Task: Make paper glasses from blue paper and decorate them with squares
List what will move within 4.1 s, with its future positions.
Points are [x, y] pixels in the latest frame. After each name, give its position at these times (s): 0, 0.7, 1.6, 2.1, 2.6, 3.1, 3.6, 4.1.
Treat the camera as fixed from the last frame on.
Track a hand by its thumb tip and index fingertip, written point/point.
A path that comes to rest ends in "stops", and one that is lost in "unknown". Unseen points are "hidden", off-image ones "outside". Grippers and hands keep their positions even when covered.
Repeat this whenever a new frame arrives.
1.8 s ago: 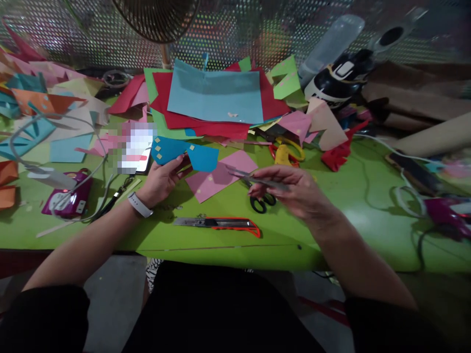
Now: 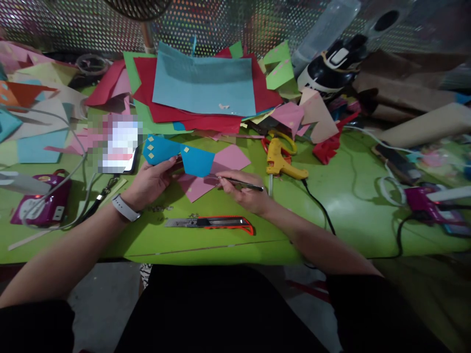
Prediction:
metal tweezers: [237, 182] [234, 193] [242, 182] [232, 178] [234, 175] [236, 176] stops
small yellow paper square: hidden hidden [195, 166] [189, 161] stops
right hand: [220, 183]/[214, 180] [218, 189]/[209, 187] [222, 180]/[209, 174] [211, 173]/[200, 169] [212, 170]/[202, 166] [212, 169]/[203, 166] [217, 169]/[209, 166] [216, 171]/[206, 167]

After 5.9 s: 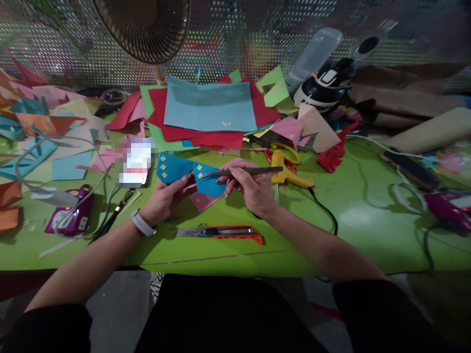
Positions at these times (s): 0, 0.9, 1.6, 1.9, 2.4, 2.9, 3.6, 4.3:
metal tweezers: [244, 172] [241, 187] [241, 184] [240, 172] [228, 195] [228, 195] [229, 188] [231, 207]
small yellow paper square: [200, 176] [202, 182] [203, 184] [195, 173] [193, 165] [193, 168] stops
left hand: [191, 176]/[190, 175] [198, 182]/[195, 169] [193, 175]/[196, 169] [186, 167]/[186, 164] [186, 170]/[180, 167] [189, 174]/[183, 164] stops
right hand: [231, 169]/[225, 171] [213, 184]/[216, 170] [213, 185]/[215, 172] [229, 176]/[220, 169] [268, 179]/[250, 165] [291, 184]/[285, 168] [233, 208]/[234, 217] [284, 176]/[285, 166]

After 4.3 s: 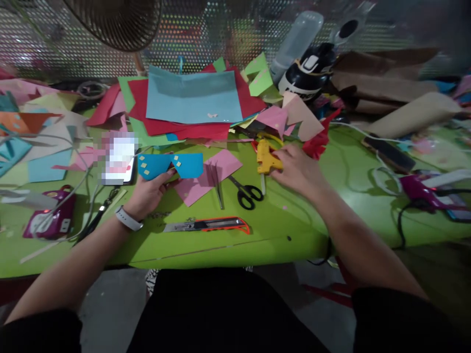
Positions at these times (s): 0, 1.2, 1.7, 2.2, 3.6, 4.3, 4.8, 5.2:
metal tweezers: [216, 184] [216, 184] [216, 184] [216, 184] [215, 179] [230, 183] [221, 193] [212, 199]
yellow glue gun: [267, 158] [219, 184] [218, 183] hidden [265, 161] stops
left hand: [175, 171]/[169, 161] [178, 174]/[174, 160] [178, 175]/[175, 161] [179, 174]/[176, 162] [170, 170]/[165, 160] [177, 175]/[175, 167] stops
right hand: [269, 167]/[270, 158] [211, 198]/[220, 206] [211, 196]/[221, 202] unknown

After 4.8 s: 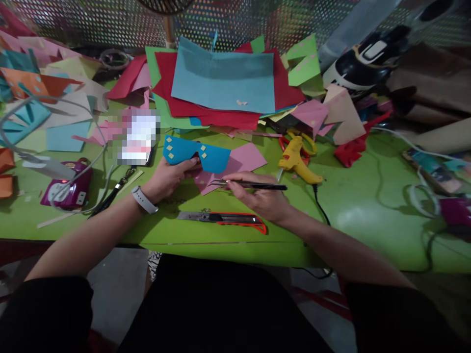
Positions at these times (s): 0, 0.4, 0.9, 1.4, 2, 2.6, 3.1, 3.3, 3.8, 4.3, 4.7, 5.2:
metal tweezers: [250, 184] [237, 191] [236, 193] [236, 191] [263, 169] [265, 168] [264, 168] [264, 167] [265, 166] [264, 168] [268, 164] [261, 165]
small yellow paper square: [205, 155] [204, 154] [204, 154] [205, 155] [211, 160] [213, 162] [211, 161] [211, 160] [211, 160] [212, 160] [209, 157] [211, 162]
left hand: [200, 160]/[199, 154] [201, 159]/[199, 154] [202, 158]/[199, 153] [202, 159]/[199, 155] [206, 163]/[205, 151] [207, 165]/[207, 148] [206, 164]/[206, 153] [205, 164]/[205, 154] [205, 163]/[205, 150] [207, 164]/[205, 156] stops
right hand: [230, 186]/[222, 183] [222, 194]/[212, 187] [221, 194]/[211, 187] [222, 192]/[212, 187] [244, 167]/[235, 169] [244, 166]/[236, 169] [244, 167]/[237, 169] [245, 166]/[238, 167] [247, 164]/[239, 166] [245, 166]/[239, 166] [251, 160]/[245, 160] [248, 161]/[243, 165]

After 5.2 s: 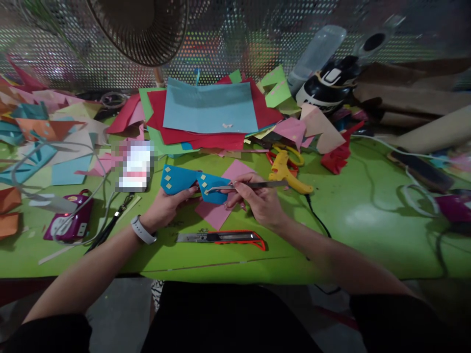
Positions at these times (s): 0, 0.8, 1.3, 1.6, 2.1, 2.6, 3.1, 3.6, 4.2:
blue paper glasses: [195, 178] [201, 185] [198, 183] [204, 174] [202, 170] [190, 158] [202, 167] [205, 184] [205, 184]
metal tweezers: [249, 185] [251, 196] [249, 199] [259, 192] [257, 172] [230, 173] [231, 169] stops
small yellow paper square: [205, 184] [209, 191] [206, 187] [214, 182] [210, 178] [197, 162] [211, 171] [212, 190] [213, 187]
small yellow paper square: [206, 192] [209, 199] [212, 194] [214, 190] [210, 185] [197, 170] [211, 180] [213, 197] [216, 194]
left hand: [198, 188]/[197, 180] [203, 195]/[204, 177] [205, 198]/[202, 187] [201, 203]/[203, 177] [184, 180]/[175, 165] [171, 169]/[159, 157] [181, 175]/[173, 163] [185, 174]/[181, 184] [182, 172]/[181, 177]
right hand: [236, 184]/[234, 186] [223, 194]/[227, 182] [219, 194]/[224, 182] [228, 187]/[232, 173] [239, 175]/[233, 162] [244, 167]/[226, 152] [225, 177]/[226, 177] [221, 190]/[223, 189] [220, 186]/[225, 184]

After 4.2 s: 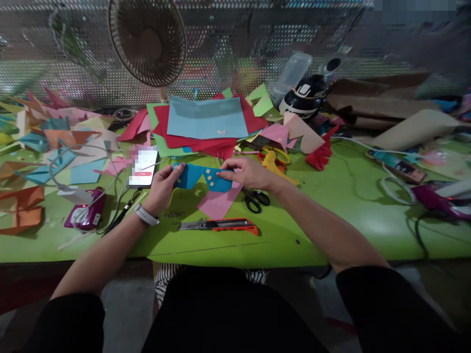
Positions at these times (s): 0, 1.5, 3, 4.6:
blue paper glasses: [203, 176] [295, 68] [286, 100] [286, 100]
left hand: [183, 165]/[182, 171] [184, 168]/[184, 167] [176, 166]/[174, 162] [184, 122]/[187, 121]
right hand: [214, 175]/[220, 176] [296, 86]/[292, 89] [193, 124]/[194, 129] [196, 126]/[193, 118]

